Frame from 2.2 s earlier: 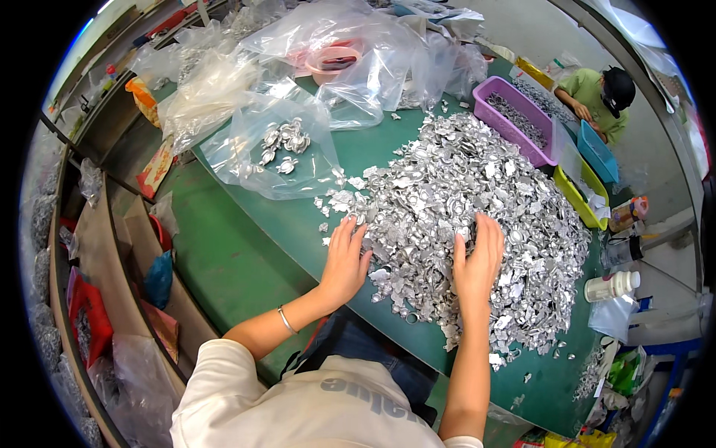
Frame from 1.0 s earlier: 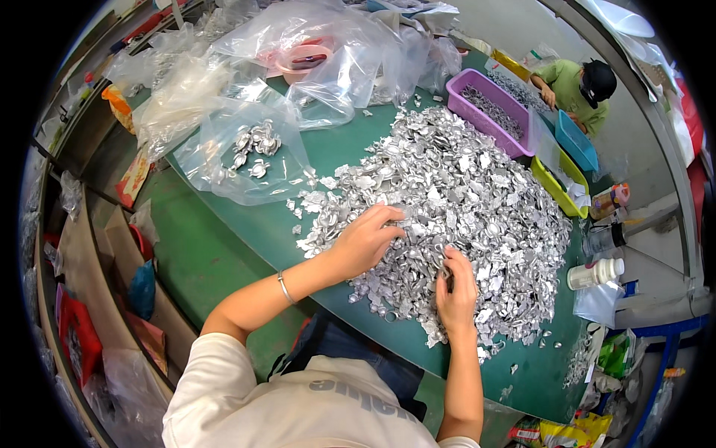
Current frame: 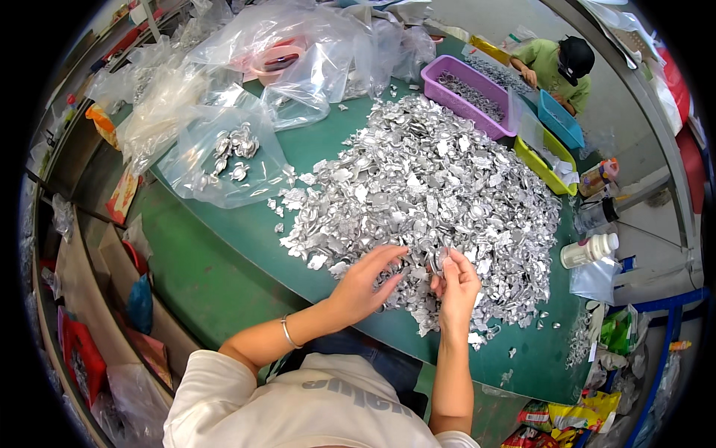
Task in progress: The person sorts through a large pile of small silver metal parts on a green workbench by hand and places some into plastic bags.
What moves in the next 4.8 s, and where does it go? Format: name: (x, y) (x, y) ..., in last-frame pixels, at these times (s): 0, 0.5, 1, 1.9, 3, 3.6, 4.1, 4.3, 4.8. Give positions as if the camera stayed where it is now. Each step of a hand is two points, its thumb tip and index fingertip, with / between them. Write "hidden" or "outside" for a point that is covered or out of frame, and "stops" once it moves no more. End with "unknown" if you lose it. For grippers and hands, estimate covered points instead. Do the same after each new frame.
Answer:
bunch of round silver metal pieces: (440, 263) (429, 268) (420, 278) hidden hidden hidden hidden hidden hidden
left hand: (397, 277)/(404, 248) (421, 279)/(421, 250) (423, 290)/(423, 258) (254, 182)/(242, 164) (423, 234)/(434, 229) (413, 249)/(426, 243) stops
right hand: (445, 259)/(444, 249) (454, 273)/(454, 271) (438, 278)/(439, 276) (478, 267)/(486, 256) (468, 219)/(474, 219) (528, 282)/(537, 275) (532, 288)/(537, 286) (540, 275)/(550, 267) (516, 288)/(522, 290)

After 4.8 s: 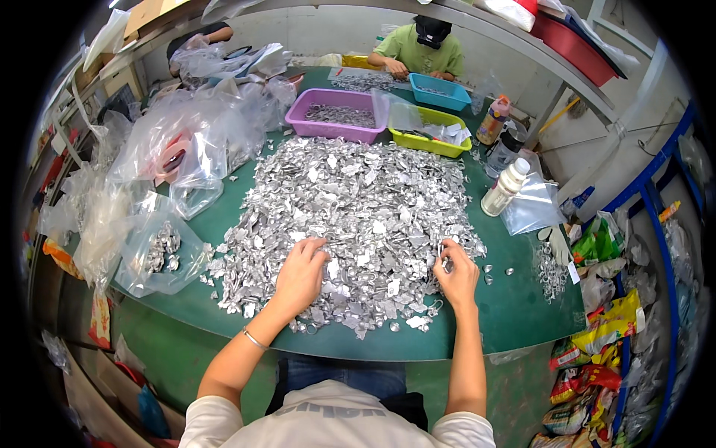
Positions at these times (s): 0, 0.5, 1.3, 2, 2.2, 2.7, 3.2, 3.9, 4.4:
silver wire clasp: hidden hidden hidden hidden hidden (477, 269) (402, 306) (386, 329) (369, 341)
left hand: (318, 265)/(325, 258) (316, 266)/(323, 259) (314, 264)/(322, 258) (312, 264)/(320, 257) (313, 264)/(321, 257) (315, 264)/(322, 259) (381, 315)/(391, 301) (380, 328)/(390, 332) (377, 351)/(385, 340)
right hand: (440, 259)/(446, 259) (450, 286)/(449, 279) (476, 226)/(476, 229) (468, 253)/(469, 252) (467, 255)/(468, 254) (480, 259)/(475, 262) (420, 301)/(411, 300) (392, 324)/(391, 318) (438, 317)/(437, 304)

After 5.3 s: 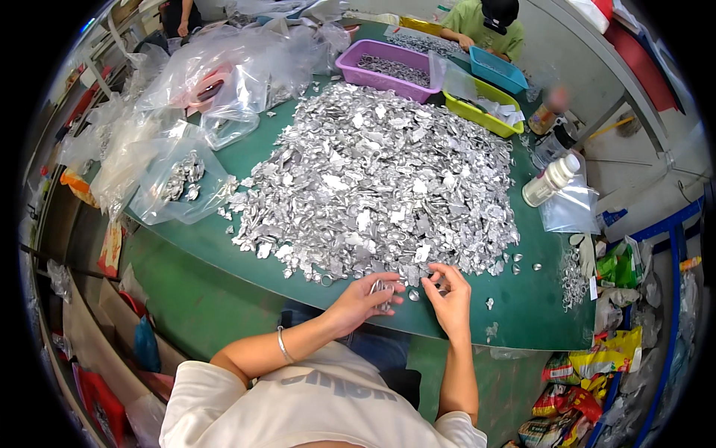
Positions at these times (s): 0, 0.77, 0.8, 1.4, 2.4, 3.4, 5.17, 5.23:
left hand: (391, 290)/(397, 278) (405, 287)/(410, 259) (406, 286)/(410, 257) (261, 221)/(267, 206) (273, 244)/(261, 218) (135, 162)/(147, 164) (147, 181)/(140, 168) (157, 175)/(147, 159)
right hand: (426, 281)/(431, 267) (435, 254)/(436, 240) (431, 254)/(431, 237) (359, 282)/(360, 251) (381, 290)/(386, 265) (216, 204)/(215, 147) (221, 126)/(222, 128) (220, 125)/(221, 126)

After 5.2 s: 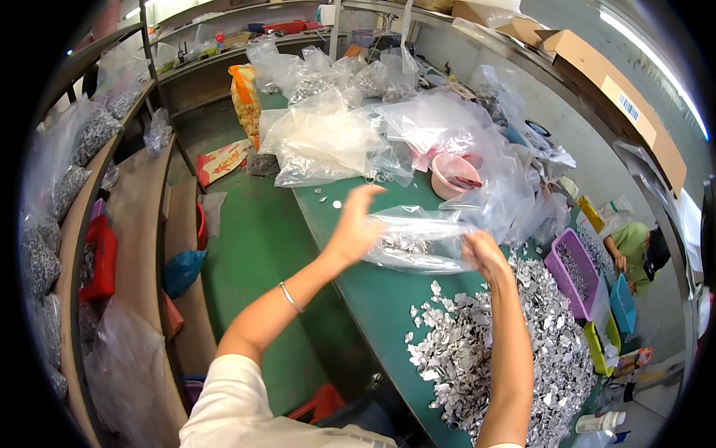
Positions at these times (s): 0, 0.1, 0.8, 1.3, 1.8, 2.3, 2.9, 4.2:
clear plastic bag with silver parts: (416, 240) (418, 240) (404, 194) (424, 233) (410, 219) stops
left hand: (372, 216)/(370, 191) (391, 227)/(391, 198) (427, 118)/(422, 118) (435, 206)/(451, 174) outside unknown
right hand: (462, 233)/(463, 237) (462, 232)/(462, 234) (433, 227)/(428, 214) (422, 273)/(416, 253) outside unknown

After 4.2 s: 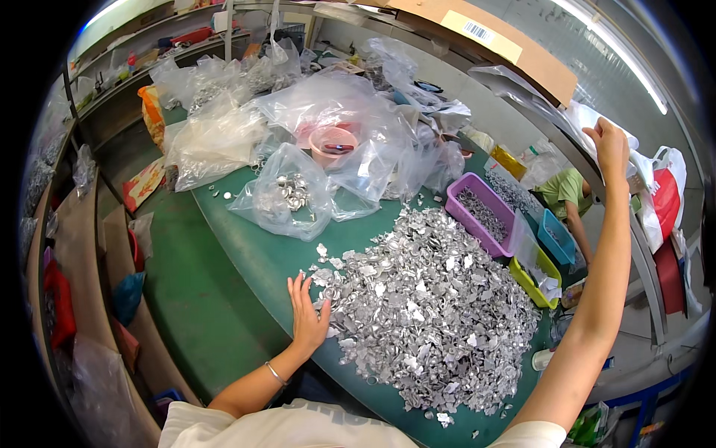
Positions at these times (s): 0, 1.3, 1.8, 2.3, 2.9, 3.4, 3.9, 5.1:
empty clear plastic bag: (599, 125) (666, 152) (673, 214) (660, 313) (538, 400) (469, 421) (470, 413) (511, 390)
left hand: (327, 302)/(309, 280) (376, 285)/(378, 254) (453, 301)/(467, 266) (511, 401)/(515, 359) (448, 403)/(462, 395) (422, 396)/(434, 387) (454, 398)/(459, 394) (472, 382)/(486, 380)

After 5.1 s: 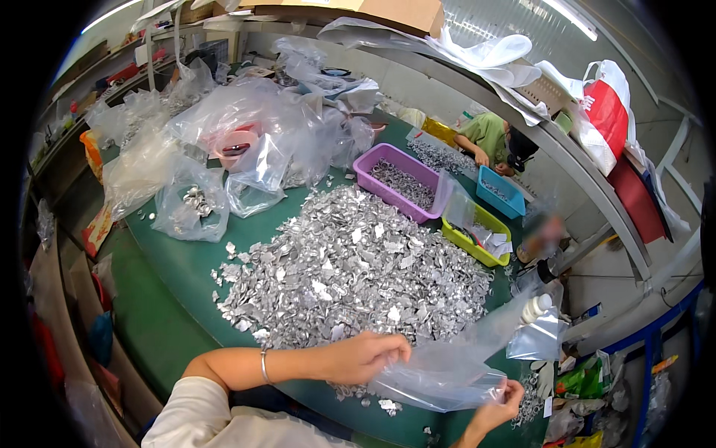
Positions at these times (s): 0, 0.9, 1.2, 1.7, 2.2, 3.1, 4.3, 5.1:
empty clear plastic bag: (453, 364) (430, 331) (421, 327) (424, 322) (426, 338) (415, 354) (450, 363) (511, 404)
left hand: (388, 359)/(406, 356) (388, 336)/(405, 310) (409, 324)/(420, 313) (412, 346)/(430, 327) (424, 406)/(441, 380) (402, 288)/(397, 310) (470, 331)/(502, 310) (395, 374)/(416, 356)
right hand: (504, 379)/(504, 383) (478, 359)/(474, 363) (422, 374)/(439, 362) (500, 367)/(508, 362) (480, 349)/(490, 341) (468, 373)/(467, 372) (410, 392)/(409, 370) (465, 396)/(496, 395)

